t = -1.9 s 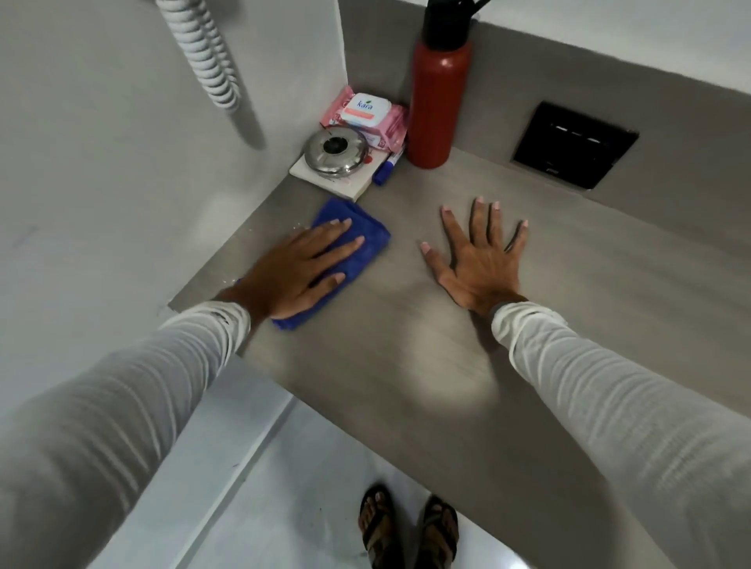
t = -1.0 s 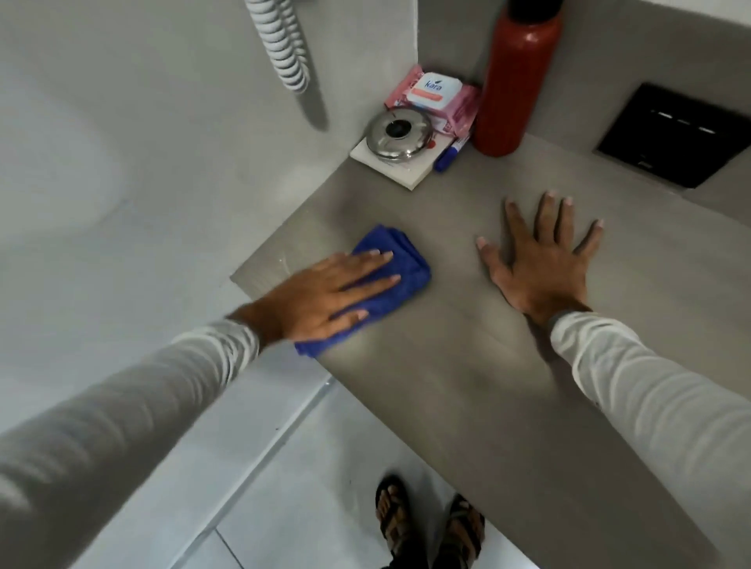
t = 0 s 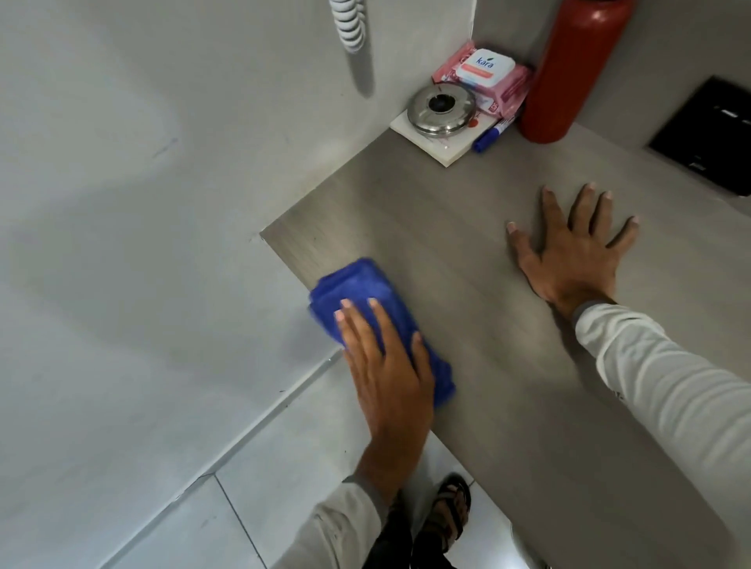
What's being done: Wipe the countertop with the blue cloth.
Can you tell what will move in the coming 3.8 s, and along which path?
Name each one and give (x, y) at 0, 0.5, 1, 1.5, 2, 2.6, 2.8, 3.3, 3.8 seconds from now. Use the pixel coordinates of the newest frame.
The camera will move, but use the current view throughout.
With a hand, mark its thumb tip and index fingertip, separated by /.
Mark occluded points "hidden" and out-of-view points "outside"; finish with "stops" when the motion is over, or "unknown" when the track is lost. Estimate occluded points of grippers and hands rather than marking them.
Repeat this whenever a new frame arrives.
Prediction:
blue cloth: (380, 333) (357, 211) (454, 315) (393, 267) (670, 282) (638, 403) outside outside outside
left hand: (415, 336)/(375, 301) (369, 209)/(357, 186) (489, 320)/(449, 288) (308, 245)/(307, 213) (401, 239)/(394, 202) (435, 271)/(439, 229) (492, 313)/(498, 267) (522, 316)/(531, 274) (574, 384)/(561, 327)
right hand: (516, 227)/(553, 193) (521, 230)/(559, 196) (526, 220)/(545, 200) (362, 247)/(372, 207) (645, 260)/(644, 227) (606, 387)/(598, 344) outside (746, 454)/(747, 402) outside/(645, 519)

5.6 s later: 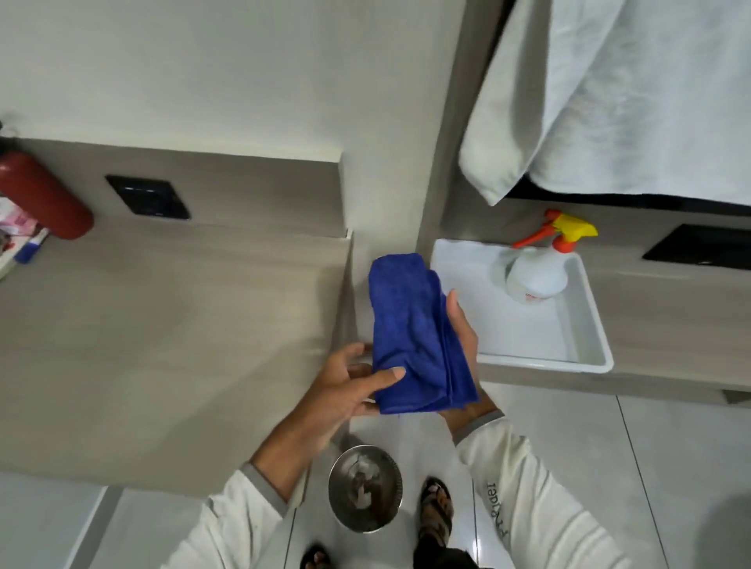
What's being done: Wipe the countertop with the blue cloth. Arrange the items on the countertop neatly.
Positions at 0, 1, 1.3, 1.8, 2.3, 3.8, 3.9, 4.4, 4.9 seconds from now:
blue cloth: (418, 337) (463, 308) (460, 300) stops
red water bottle: (38, 191) (38, 191) (38, 191) (38, 191) (38, 191) (21, 186) (20, 183) (101, 213) (256, 206)
round steel ashtray: outside outside outside outside outside outside outside (41, 259) (187, 243)
left hand: (403, 369)/(390, 351) (465, 341)/(443, 338) (471, 356)/(449, 351) (332, 353)/(308, 324) (48, 407)/(11, 373) outside outside (51, 283)/(47, 241) (191, 266)/(186, 231)
right hand: (432, 291)/(394, 307) (466, 286)/(477, 259) (456, 328)/(455, 295) (388, 301)/(389, 276) (154, 372)/(171, 315) outside/(50, 195) outside/(51, 194) (77, 246)/(128, 224) (235, 230)/(277, 225)

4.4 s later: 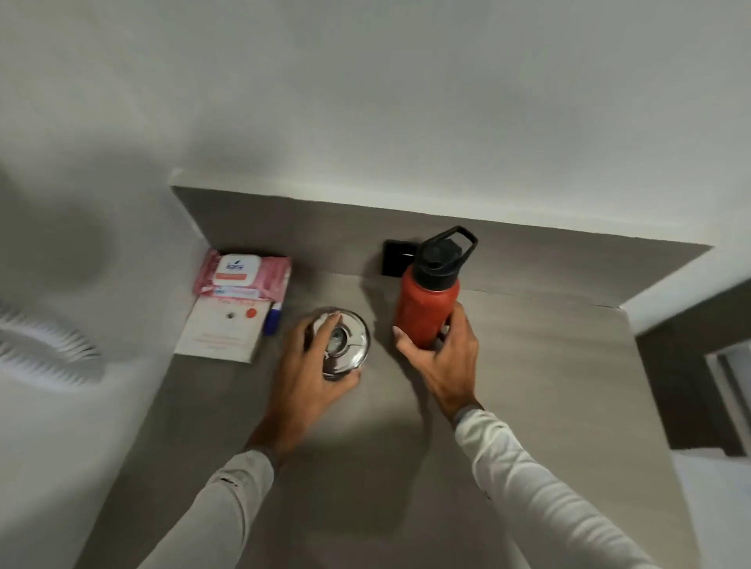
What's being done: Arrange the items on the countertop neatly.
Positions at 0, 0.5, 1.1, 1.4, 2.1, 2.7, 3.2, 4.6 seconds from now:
red water bottle: (428, 293) (592, 282) (609, 292) (592, 296) stops
round steel ashtray: (338, 341) (467, 312) (474, 318) (466, 320) stops
pink wet wipes pack: (242, 276) (242, 276) (242, 276) (242, 276) (242, 276) (307, 285) (326, 292) (228, 308)
white paperback book: (227, 319) (227, 319) (227, 319) (227, 319) (226, 323) (301, 326) (324, 331) (330, 327)
blue-capped marker: (276, 311) (276, 311) (276, 311) (276, 311) (276, 311) (349, 312) (376, 308) (373, 317)
left hand: (356, 371)/(333, 317) (485, 343)/(455, 295) (492, 352)/(463, 291) (460, 351)/(417, 292) (237, 365)/(219, 351) (311, 382)/(307, 360) (309, 307)/(314, 270) (332, 359)/(319, 323)
right hand: (393, 330)/(434, 298) (546, 304)/(582, 295) (559, 324)/(607, 306) (532, 354)/(547, 350) (293, 338)/(285, 305) (328, 334)/(340, 315) (344, 341)/(365, 315) (374, 338)/(368, 324)

